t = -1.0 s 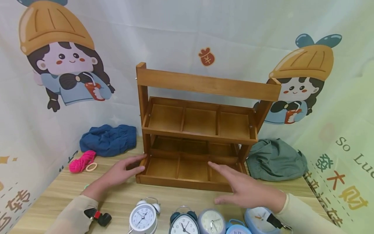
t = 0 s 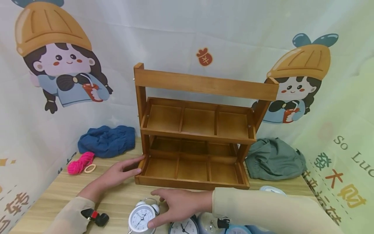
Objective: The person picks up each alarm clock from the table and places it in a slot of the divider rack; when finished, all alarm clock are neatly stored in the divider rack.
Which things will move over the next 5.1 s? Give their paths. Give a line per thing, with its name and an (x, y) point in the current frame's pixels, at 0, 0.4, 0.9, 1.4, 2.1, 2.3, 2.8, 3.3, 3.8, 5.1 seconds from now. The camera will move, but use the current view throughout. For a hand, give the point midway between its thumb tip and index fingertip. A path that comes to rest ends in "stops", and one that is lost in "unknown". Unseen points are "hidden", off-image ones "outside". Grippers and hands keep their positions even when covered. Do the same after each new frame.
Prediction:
white twin-bell alarm clock: (142, 219) (142, 219) (140, 218) (147, 216) (160, 185) (162, 174) (162, 162) (162, 163) (164, 164) (164, 165)
right hand: (149, 199) (142, 203) (138, 208) (145, 208) (158, 181) (160, 169) (160, 159) (160, 160) (159, 160) (177, 215)

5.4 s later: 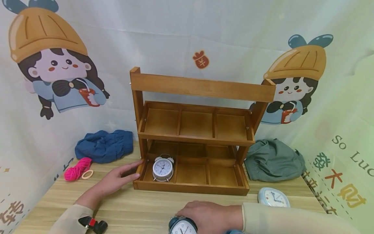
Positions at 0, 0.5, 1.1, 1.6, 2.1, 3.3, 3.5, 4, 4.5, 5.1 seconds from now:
dark teal triangular alarm clock: (183, 227) (183, 226) (186, 191) (191, 169) stops
right hand: (176, 222) (176, 221) (180, 184) (186, 165) (187, 163) (193, 164) (197, 173) (201, 200) (205, 211) (203, 209)

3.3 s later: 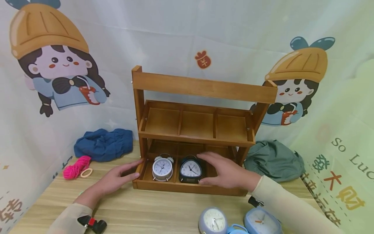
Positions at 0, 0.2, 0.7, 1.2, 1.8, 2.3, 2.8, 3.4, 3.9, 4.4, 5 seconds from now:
round lavender alarm clock: (213, 221) (213, 221) (213, 221) (213, 221) (212, 219) (222, 178) (224, 168) (221, 170) (222, 170) (222, 174) (222, 175)
right hand: (193, 164) (197, 173) (201, 200) (204, 212) (203, 210) (211, 174) (214, 165) (213, 165) (214, 165) (219, 164) (224, 207)

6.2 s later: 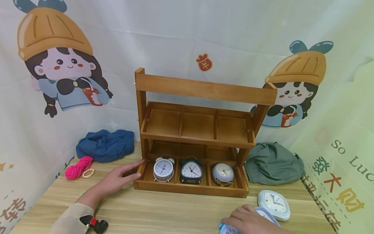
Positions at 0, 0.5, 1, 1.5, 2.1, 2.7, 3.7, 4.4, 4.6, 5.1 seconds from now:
light blue twin-bell alarm clock: (230, 230) (228, 228) (214, 204) (194, 152) (172, 117) (164, 118) (165, 122) stops
right hand: (218, 224) (217, 221) (204, 197) (186, 150) (166, 117) (159, 118) (185, 137) (230, 175) (233, 183) (239, 198)

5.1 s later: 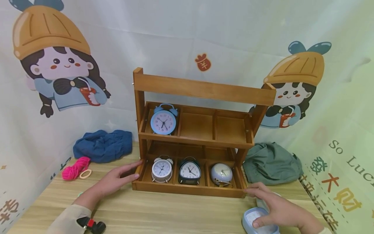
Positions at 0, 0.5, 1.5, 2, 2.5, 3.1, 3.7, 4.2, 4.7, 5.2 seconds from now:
square periwinkle alarm clock: (259, 222) (260, 223) (252, 220) (242, 207) (224, 149) (200, 119) (197, 125) stops
right hand: (238, 198) (243, 213) (236, 211) (225, 200) (210, 146) (191, 119) (188, 121) (189, 120) (207, 132) (249, 153)

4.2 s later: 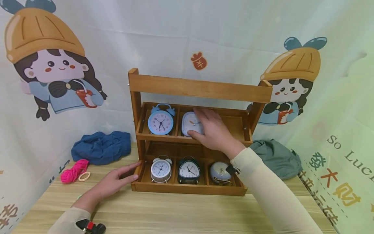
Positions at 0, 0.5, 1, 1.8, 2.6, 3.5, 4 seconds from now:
pale mint and white rounded alarm clock: (272, 202) (272, 202) (272, 202) (274, 202) (268, 199) (257, 149) (236, 128)
right hand: (187, 120) (205, 131) (247, 151) (259, 191) (254, 192) (242, 147) (224, 127)

